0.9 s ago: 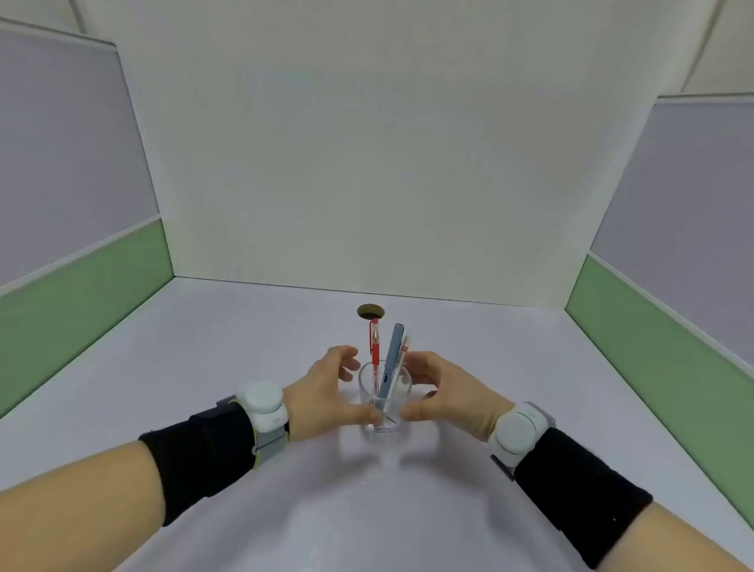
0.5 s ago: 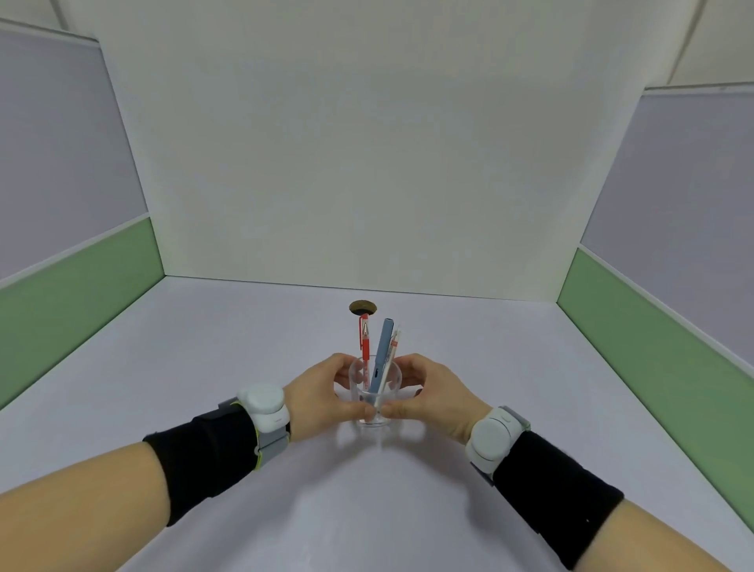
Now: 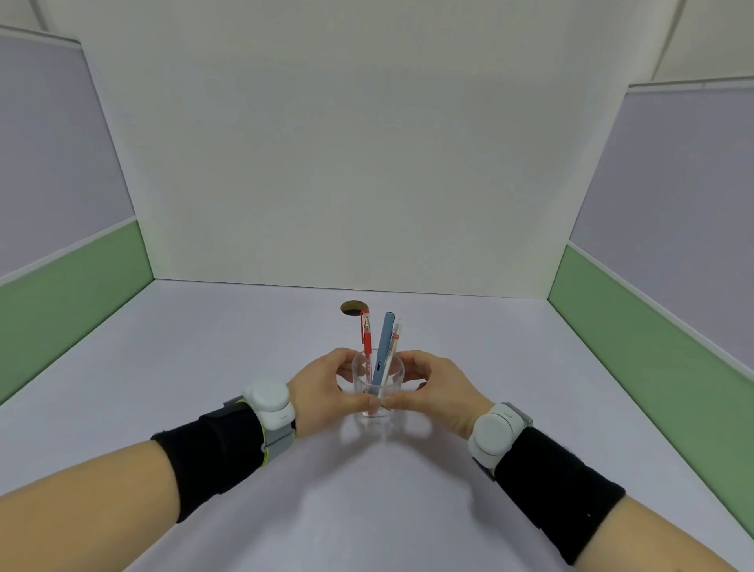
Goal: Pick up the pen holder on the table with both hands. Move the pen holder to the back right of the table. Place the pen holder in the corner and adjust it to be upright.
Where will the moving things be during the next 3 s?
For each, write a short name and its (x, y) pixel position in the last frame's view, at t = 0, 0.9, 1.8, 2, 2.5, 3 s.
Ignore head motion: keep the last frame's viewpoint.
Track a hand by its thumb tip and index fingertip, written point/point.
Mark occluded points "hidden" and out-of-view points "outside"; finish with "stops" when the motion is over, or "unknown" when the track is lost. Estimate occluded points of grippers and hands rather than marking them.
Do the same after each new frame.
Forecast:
clear pen holder with pens: (378, 384) (453, 343) (504, 317) (512, 311) (526, 302) (532, 298)
left hand: (378, 399)/(368, 360) (459, 354)/(443, 321) (513, 323)/(505, 308) (522, 316)/(514, 304) (534, 305)/(527, 296) (538, 302)/(529, 292)
right hand: (382, 402)/(386, 362) (461, 358)/(468, 326) (513, 329)/(520, 305) (523, 325)/(530, 301) (533, 312)/(545, 294) (539, 306)/(549, 290)

